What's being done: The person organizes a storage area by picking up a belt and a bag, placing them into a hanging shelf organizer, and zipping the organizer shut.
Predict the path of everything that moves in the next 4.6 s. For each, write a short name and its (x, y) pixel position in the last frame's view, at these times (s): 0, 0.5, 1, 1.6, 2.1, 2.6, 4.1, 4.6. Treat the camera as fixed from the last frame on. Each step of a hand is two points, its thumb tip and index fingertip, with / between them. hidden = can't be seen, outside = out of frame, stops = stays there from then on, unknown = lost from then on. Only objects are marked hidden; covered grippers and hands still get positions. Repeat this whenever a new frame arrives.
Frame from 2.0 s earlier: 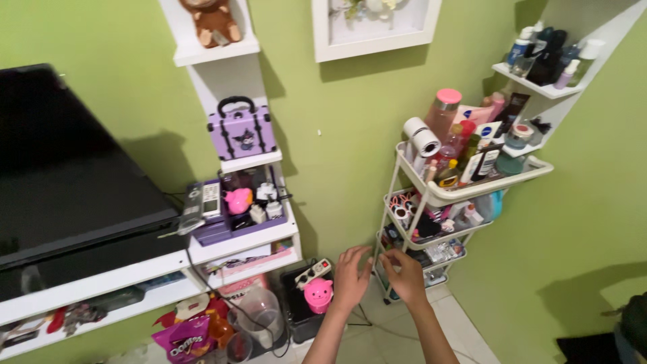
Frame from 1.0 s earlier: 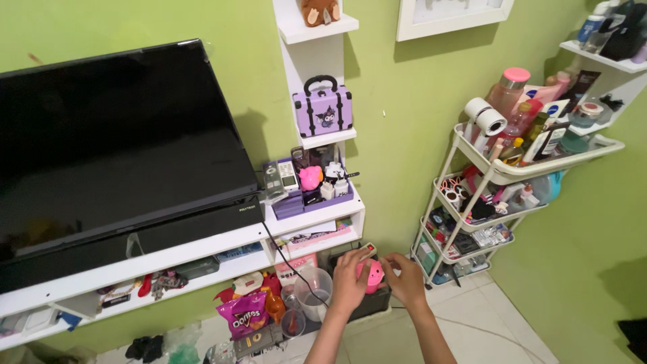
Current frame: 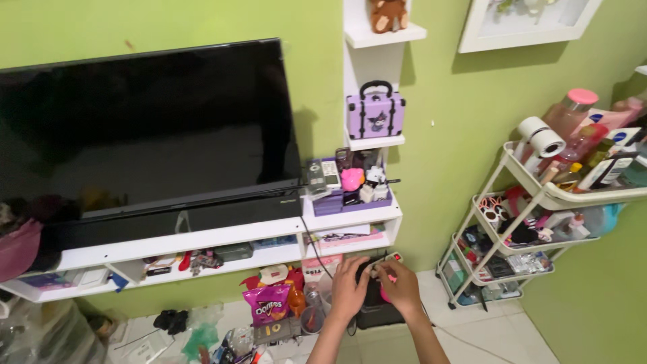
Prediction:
left hand: (367, 271)/(365, 259) (293, 282)/(295, 269) (252, 293)/(254, 280) (234, 283)/(234, 272) (206, 286)/(208, 274) (145, 309)/(148, 294) (25, 335)/(25, 317) outside
right hand: (378, 269)/(379, 267) (310, 281)/(311, 277) (272, 288)/(273, 287) (248, 279)/(252, 276) (229, 278)/(234, 275) (172, 303)/(179, 301) (65, 324)/(71, 315) (10, 345)/(17, 339)

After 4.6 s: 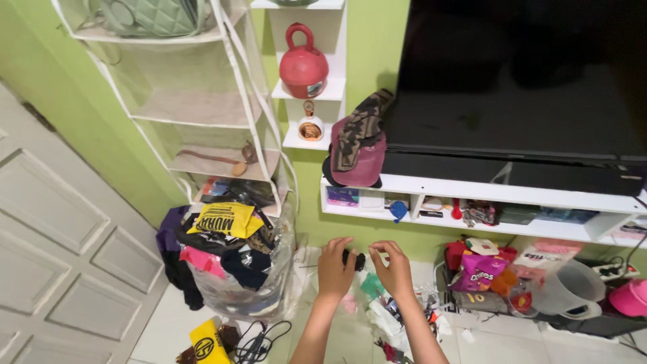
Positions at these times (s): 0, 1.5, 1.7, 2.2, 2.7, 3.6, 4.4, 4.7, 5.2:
brown leather belt: (243, 157) (243, 157) (243, 157) (243, 157) (243, 157) (243, 157) (244, 158) (246, 156) (253, 142)
left hand: (354, 251)/(350, 237) (269, 215)/(265, 204) (263, 218)/(259, 206) (257, 214)/(253, 203) (255, 192)/(253, 183) (240, 172)/(226, 165) (233, 175)/(221, 168) (234, 174)/(222, 168) (245, 172)/(234, 166)
right hand: (372, 250)/(374, 246) (287, 213)/(289, 209) (281, 214)/(282, 209) (280, 208)/(280, 203) (283, 188)/(281, 182) (264, 171)/(261, 163) (258, 170)/(258, 165) (267, 157)/(261, 160) (268, 167)/(263, 157)

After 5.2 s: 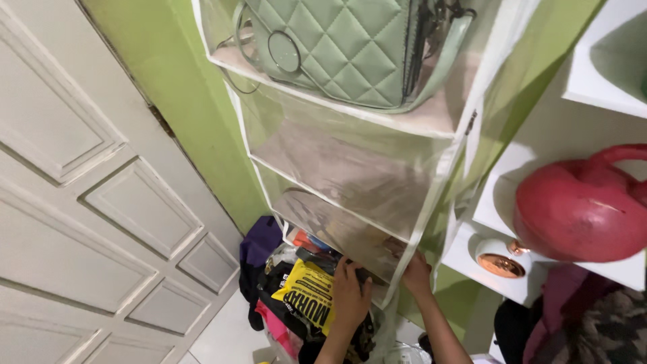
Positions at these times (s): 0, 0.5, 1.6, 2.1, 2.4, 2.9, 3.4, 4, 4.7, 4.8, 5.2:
brown leather belt: (396, 250) (411, 263) (438, 300) (462, 339) outside outside outside outside outside outside outside
left hand: (369, 280)/(357, 265) (378, 300)/(369, 281) (403, 339)/(396, 313) outside/(403, 339) outside/(402, 356) outside outside outside outside outside outside
right hand: (395, 263)/(392, 246) (416, 274)/(420, 272) (446, 321)/(447, 309) (462, 363)/(468, 349) outside outside outside outside outside outside outside

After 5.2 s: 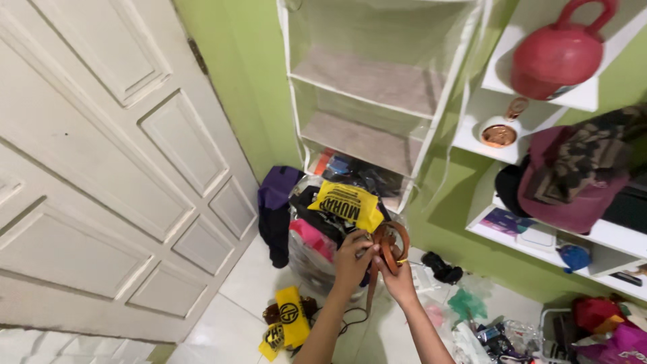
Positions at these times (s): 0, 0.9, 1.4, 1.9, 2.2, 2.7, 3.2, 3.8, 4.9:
brown leather belt: (389, 246) (313, 218) (262, 213) (249, 209) (250, 213) (256, 215) (254, 214) (285, 281) (285, 281)
left hand: (374, 248)/(371, 243) (294, 219)/(290, 217) (246, 212)/(244, 207) (232, 205)/(230, 201) (238, 210)/(236, 204) (256, 218)/(251, 211) (258, 224)/(256, 220) (266, 230)/(265, 223) (268, 227)/(270, 222)
right hand: (376, 259)/(378, 250) (310, 232)/(318, 215) (269, 222)/(276, 214) (262, 220)/(263, 214) (263, 222)/(265, 216) (269, 222)/(267, 212) (265, 225)/(263, 223) (263, 229)/(262, 224) (271, 233)/(271, 226)

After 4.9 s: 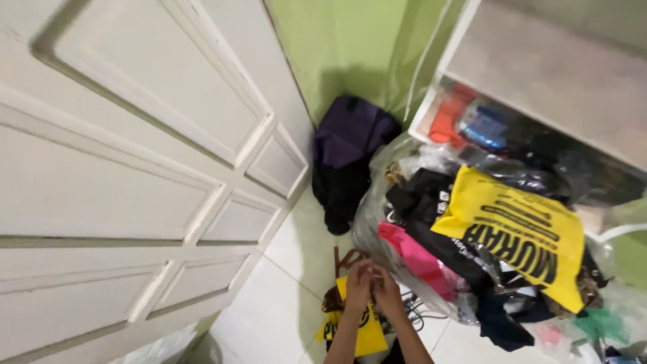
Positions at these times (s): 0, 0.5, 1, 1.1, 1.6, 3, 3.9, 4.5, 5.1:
left hand: (369, 270)/(371, 261) (385, 276)/(385, 266) (414, 295)/(414, 282) (425, 302)/(424, 288) (472, 339)/(474, 325) outside unknown
right hand: (373, 279)/(371, 265) (385, 288)/(383, 271) (418, 307)/(413, 292) (430, 315)/(425, 299) (489, 353)/(481, 335) outside unknown

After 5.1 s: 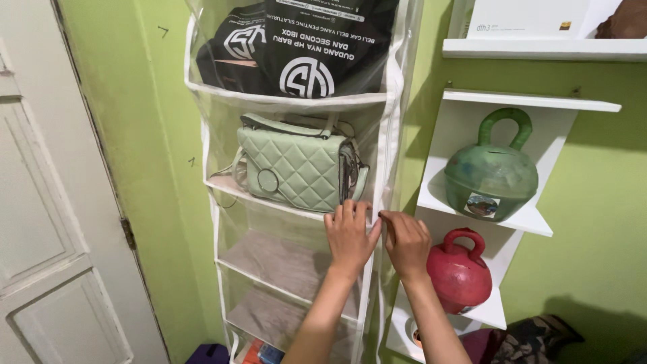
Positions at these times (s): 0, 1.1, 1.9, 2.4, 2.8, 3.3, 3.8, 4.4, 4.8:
mint green quilted handbag: (293, 167) (293, 167) (293, 167) (293, 167) (293, 167) (293, 167) (293, 167) (293, 167) (268, 167)
clear zippered hanging shelf organizer: (293, 192) (293, 192) (257, 169) (256, 159) (256, 160) (255, 162) (261, 159) (271, 160) (267, 160)
left hand: (380, 221)/(369, 208) (379, 189)/(365, 177) (349, 173)/(335, 167) (344, 170)/(338, 163) (345, 171)/(339, 166) (343, 174)/(338, 170) (342, 176)/(336, 173) (350, 179)/(343, 177) (348, 179)/(341, 176)
right hand: (389, 221)/(386, 213) (388, 172)/(386, 167) (365, 124)/(363, 118) (368, 90)/(367, 86) (368, 87)/(369, 83) (369, 90)/(370, 86) (343, 161)/(345, 150) (333, 173)/(330, 140) (333, 173)/(331, 147)

